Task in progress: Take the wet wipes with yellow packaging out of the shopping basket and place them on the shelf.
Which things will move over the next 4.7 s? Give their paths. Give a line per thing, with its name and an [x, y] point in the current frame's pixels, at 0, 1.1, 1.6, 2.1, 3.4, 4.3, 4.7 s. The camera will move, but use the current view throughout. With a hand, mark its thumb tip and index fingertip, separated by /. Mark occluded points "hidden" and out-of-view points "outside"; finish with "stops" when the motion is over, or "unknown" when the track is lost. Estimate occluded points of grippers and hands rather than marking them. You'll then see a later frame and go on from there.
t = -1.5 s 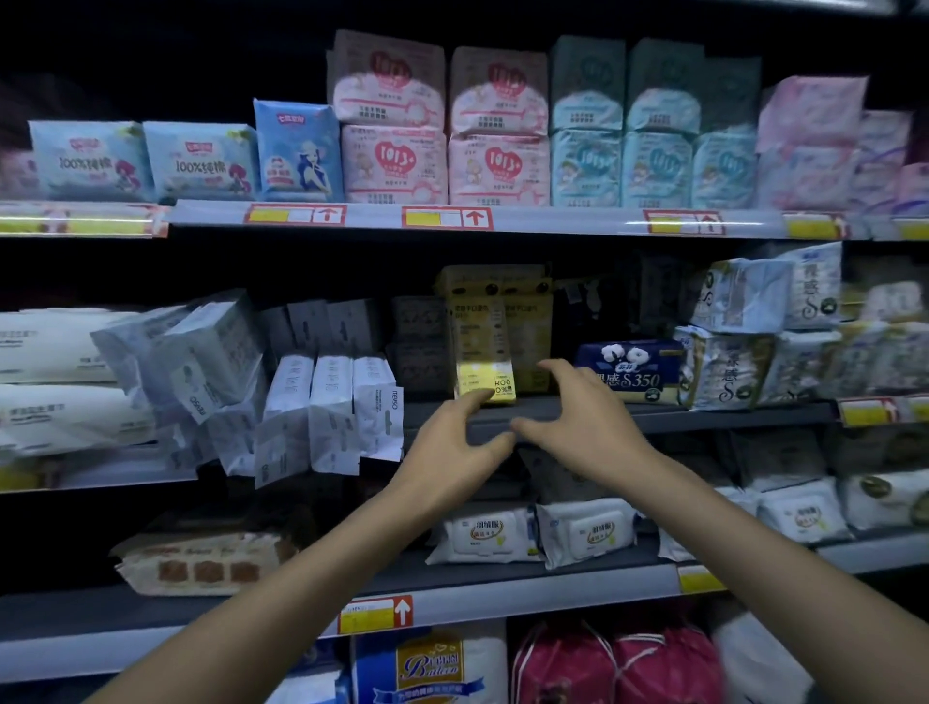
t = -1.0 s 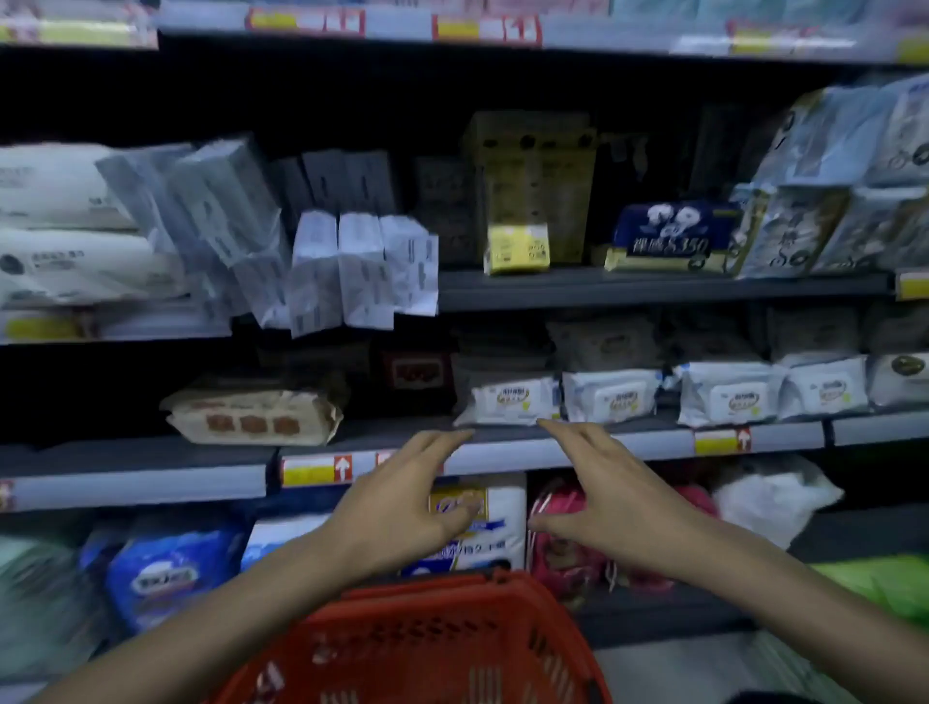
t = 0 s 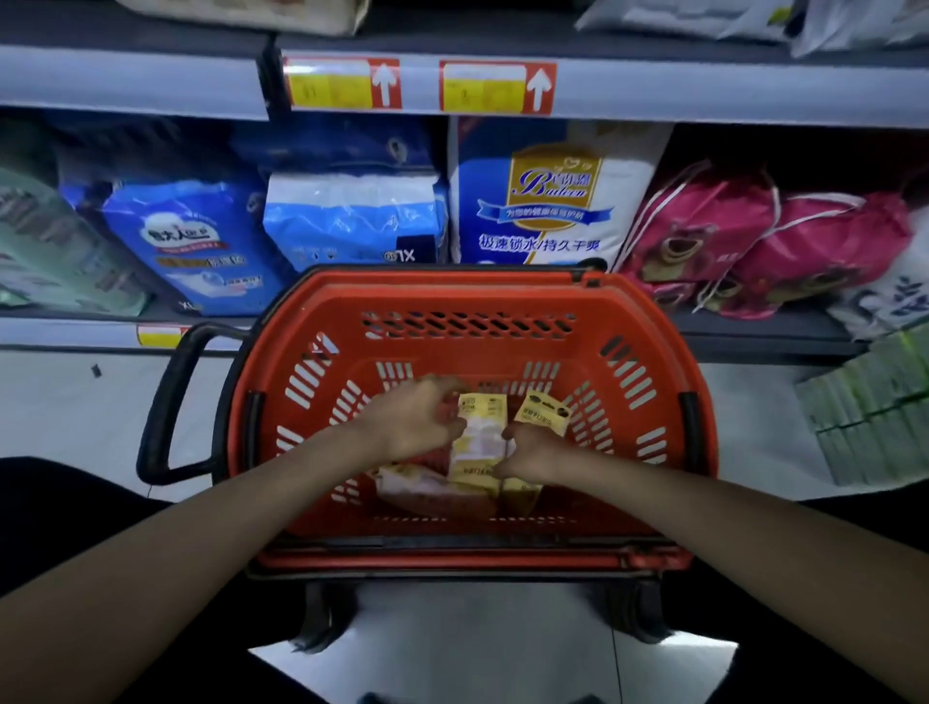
yellow wet wipes pack: [479, 438] [469, 441] [472, 400] [474, 378] [556, 367] [574, 270] [754, 28]
left hand: [459, 424]/[461, 395] [423, 441]/[431, 429] unknown
right hand: [492, 468]/[509, 434] [467, 462]/[486, 469] [502, 447]/[504, 427] [531, 343]/[541, 266] [521, 363]/[519, 346] [591, 324]/[651, 218] [664, 219]/[850, 43]

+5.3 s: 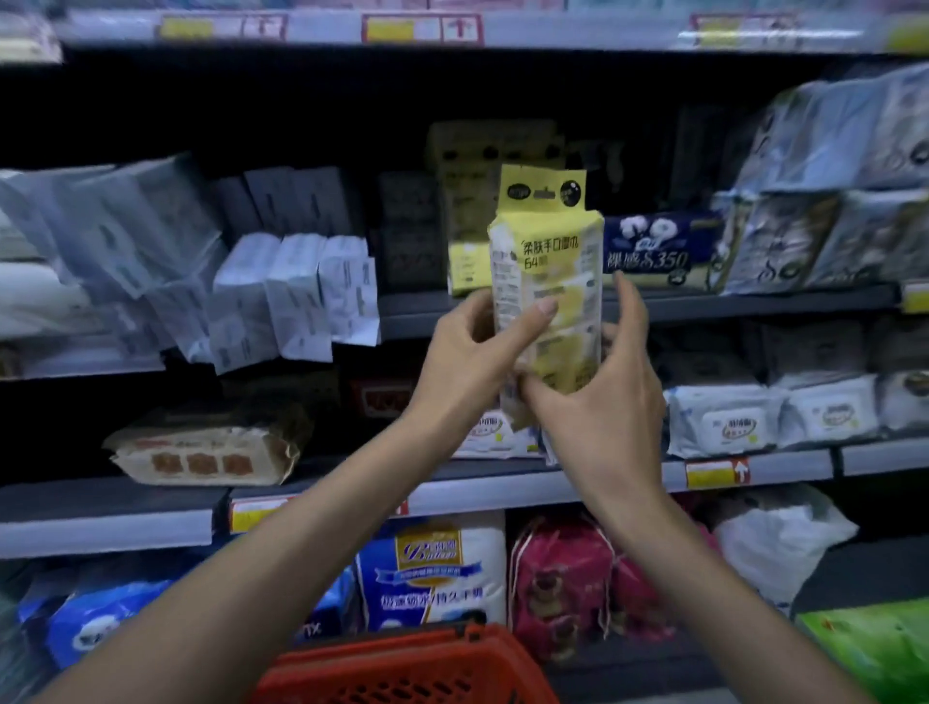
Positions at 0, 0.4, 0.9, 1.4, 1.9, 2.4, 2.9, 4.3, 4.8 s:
yellow wet wipes pack: [547, 287] [556, 205] [538, 196] [545, 204] [551, 230] stops
left hand: [545, 303]/[533, 299] [543, 204]/[521, 214] [523, 209]/[515, 222] [493, 260]/[513, 225] [468, 352]/[457, 286] [362, 609]/[359, 495] outside outside outside
right hand: [515, 352]/[620, 267] [532, 243]/[596, 178] [528, 249]/[552, 210] [541, 269]/[542, 237] [488, 369]/[528, 266] [426, 659]/[432, 501] outside outside outside

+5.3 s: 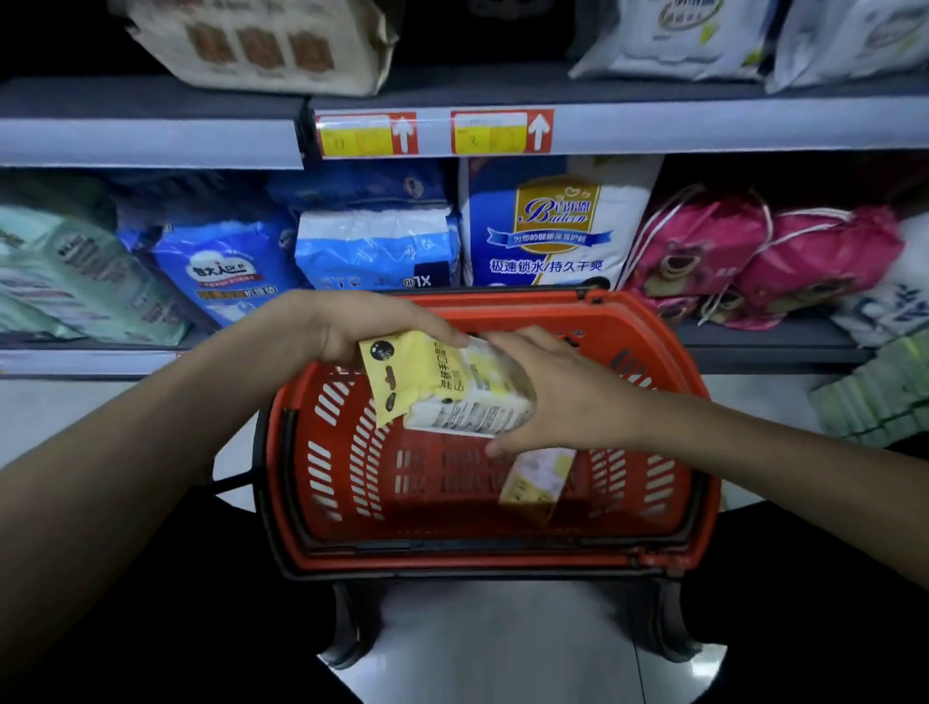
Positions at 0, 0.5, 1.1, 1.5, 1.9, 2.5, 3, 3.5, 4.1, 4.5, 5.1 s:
yellow wet wipes pack: [450, 385] [514, 353] [541, 325] [533, 327] [483, 335] [477, 292] [529, 268] [739, 105] hidden hidden hidden
left hand: [463, 345]/[453, 356] [461, 298]/[471, 369] [463, 298]/[460, 332] [515, 301]/[521, 313] [453, 275]/[506, 309] [451, 252]/[496, 278] [483, 231]/[537, 246] [657, 202]/[640, 150] outside unknown
right hand: [486, 458]/[482, 333] [517, 389]/[507, 349] [545, 333]/[512, 319] [524, 333]/[516, 315] [523, 354]/[502, 313] [561, 311]/[541, 293] [494, 355]/[553, 241] [615, 251]/[755, 109] outside unknown

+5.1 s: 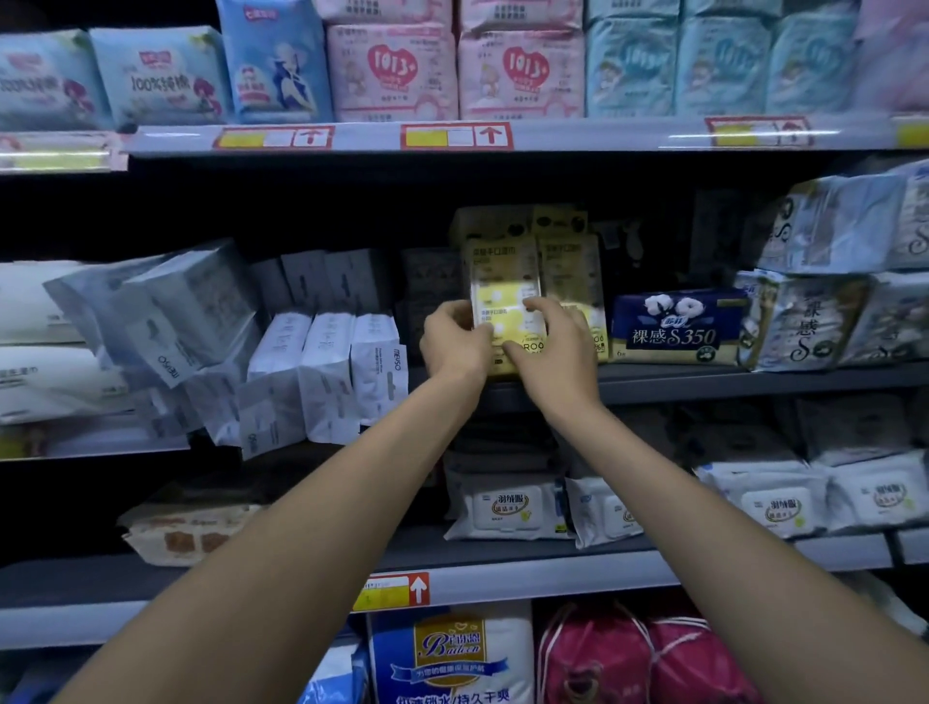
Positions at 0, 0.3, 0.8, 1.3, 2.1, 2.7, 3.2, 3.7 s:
left hand: [482, 325]/[470, 306] [499, 331]/[470, 304] [509, 380]/[483, 314] [430, 644]/[419, 480] outside outside outside outside
right hand: [508, 341]/[530, 297] [504, 356]/[523, 301] [508, 391]/[550, 319] [459, 655]/[494, 486] outside outside outside outside

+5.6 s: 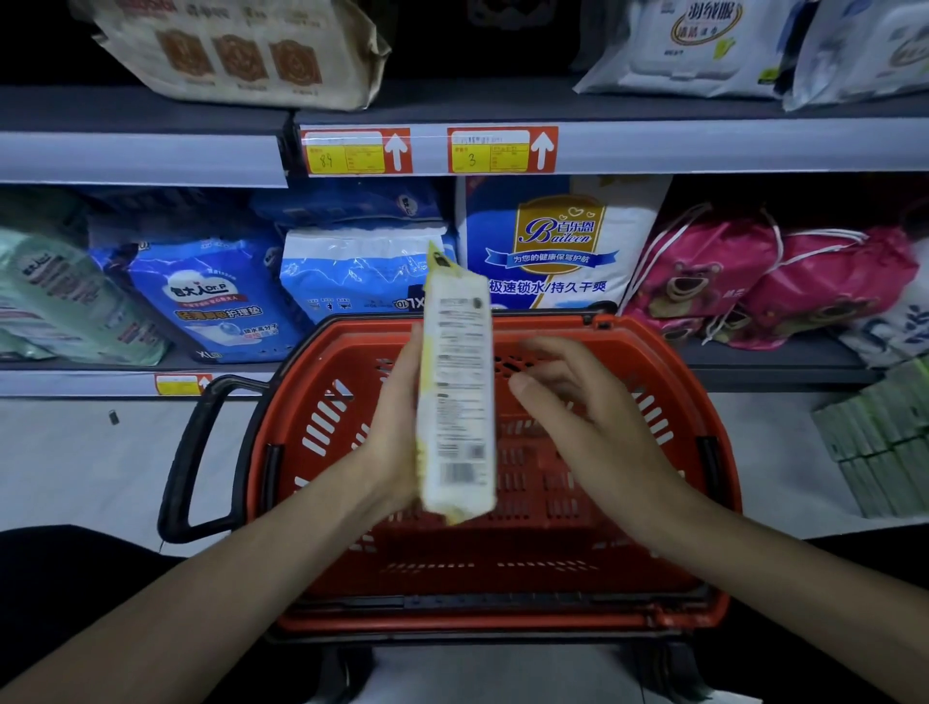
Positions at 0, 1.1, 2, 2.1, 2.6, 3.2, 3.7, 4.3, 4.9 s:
yellow wet wipes pack: [457, 386] [540, 386] [619, 167] [697, 50] outside hidden outside outside outside
left hand: [432, 334]/[492, 368] [491, 343]/[528, 359] [614, 206]/[570, 133] [692, 98]/[620, 32] unknown
right hand: [512, 383]/[512, 349] [562, 363]/[523, 337] [671, 200]/[719, 118] [760, 101]/outside unknown

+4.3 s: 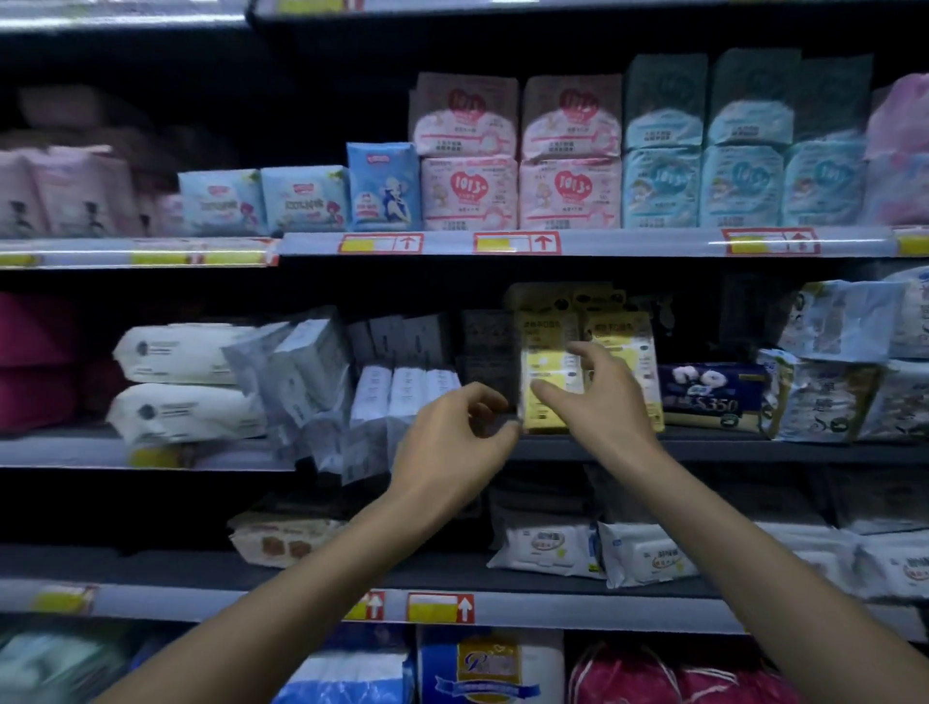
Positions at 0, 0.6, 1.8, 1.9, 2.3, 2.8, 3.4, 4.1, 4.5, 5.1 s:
left hand: [518, 418]/[509, 406] [153, 462]/[132, 389] [93, 352]/[129, 373] [95, 350]/[130, 371] [112, 355]/[129, 364] [153, 419]/[153, 374] [137, 439]/[151, 394] [184, 447]/[177, 399] [277, 465]/[248, 426] [328, 447]/[288, 423]
right hand: [533, 376]/[566, 337] [194, 445]/[256, 362] [179, 436]/[230, 365] [178, 437]/[230, 369] [183, 455]/[208, 379] [231, 452]/[221, 389] [223, 462]/[203, 388] [195, 439]/[183, 376] [381, 423]/[422, 351] [393, 458]/[426, 405]

